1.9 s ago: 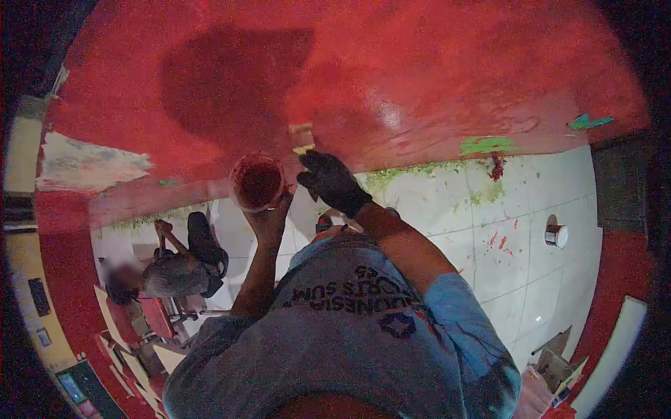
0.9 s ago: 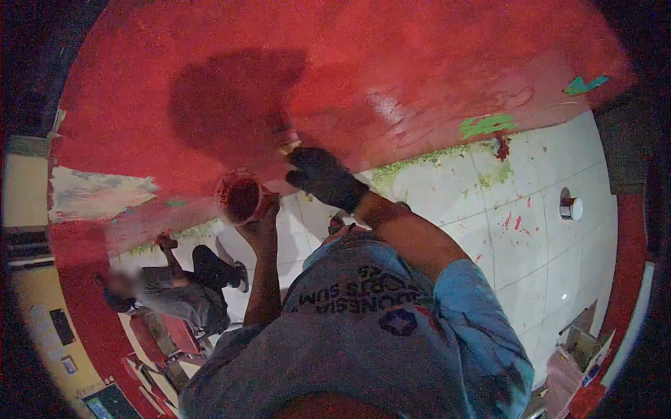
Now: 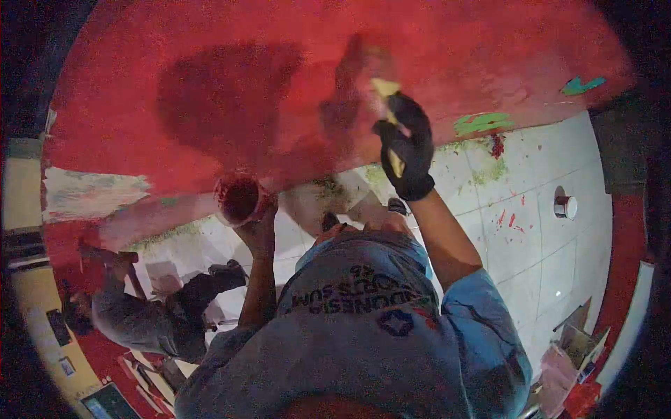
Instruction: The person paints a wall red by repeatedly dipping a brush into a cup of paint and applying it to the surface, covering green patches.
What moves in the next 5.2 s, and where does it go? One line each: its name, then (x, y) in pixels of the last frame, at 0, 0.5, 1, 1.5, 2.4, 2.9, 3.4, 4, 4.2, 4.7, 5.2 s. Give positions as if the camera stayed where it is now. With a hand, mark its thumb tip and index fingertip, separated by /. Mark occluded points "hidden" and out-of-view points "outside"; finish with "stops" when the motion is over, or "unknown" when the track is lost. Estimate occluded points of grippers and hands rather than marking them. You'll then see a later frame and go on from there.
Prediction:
clear plastic cup of red paint: (240, 200) (275, 177) (315, 169) (316, 173) (308, 176) (305, 149) (283, 125) (234, 177) (229, 185) (240, 185) (256, 181)
paintbrush with yellow handle: (387, 96) (368, 146) (342, 155) (304, 161) (351, 149) (355, 127) (342, 71) (292, 101) (263, 121) (291, 127) (324, 115)
left hand: (255, 199)/(239, 185) (299, 186)/(277, 172) (339, 187)/(296, 151) (330, 188)/(304, 150) (337, 187)/(302, 148) (330, 166)/(286, 134) (316, 145)/(258, 112) (271, 183)/(222, 169) (264, 190)/(213, 178) (273, 191)/(237, 172) (283, 189)/(266, 181)
right hand: (381, 128)/(381, 111) (375, 158)/(371, 151) (360, 147)/(369, 137) (299, 159)/(305, 147) (373, 123)/(370, 119) (383, 119)/(374, 118) (365, 94)/(370, 75) (302, 128)/(297, 116) (274, 146)/(264, 126) (308, 141)/(303, 125) (335, 134)/(334, 119)

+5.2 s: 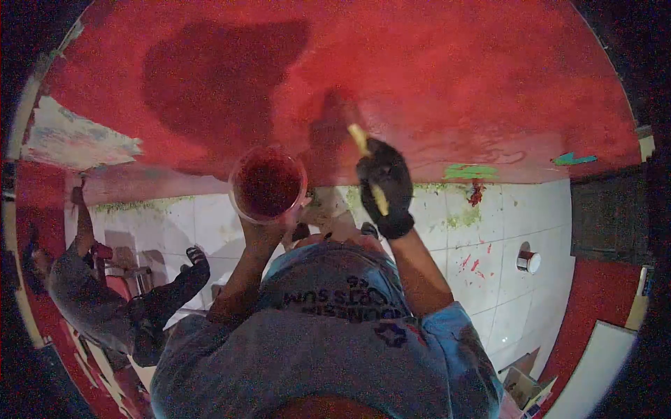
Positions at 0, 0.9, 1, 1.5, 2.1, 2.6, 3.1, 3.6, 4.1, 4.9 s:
clear plastic cup of red paint: (268, 185) (283, 186) (285, 185) (291, 184) (265, 185) (252, 187) (259, 184) (257, 187) (299, 185) (344, 189)
paintbrush with yellow handle: (361, 141) (385, 148) (404, 143) (363, 163) (317, 149) (317, 151) (338, 119) (313, 166) (395, 160) (367, 180)
left hand: (294, 200)/(279, 187) (309, 203)/(297, 194) (313, 201)/(302, 194) (320, 201)/(307, 188) (297, 198)/(265, 173) (285, 197)/(237, 171) (295, 199)/(257, 174) (290, 201)/(245, 174) (331, 202)/(283, 164) (367, 214)/(339, 160)
right hand: (366, 162)/(370, 148) (389, 170)/(390, 158) (403, 166)/(404, 158) (369, 186)/(366, 169) (318, 172)/(323, 146) (310, 185)/(317, 158) (338, 146)/(337, 122) (316, 192)/(314, 178) (420, 177)/(418, 170) (362, 172)/(370, 165)

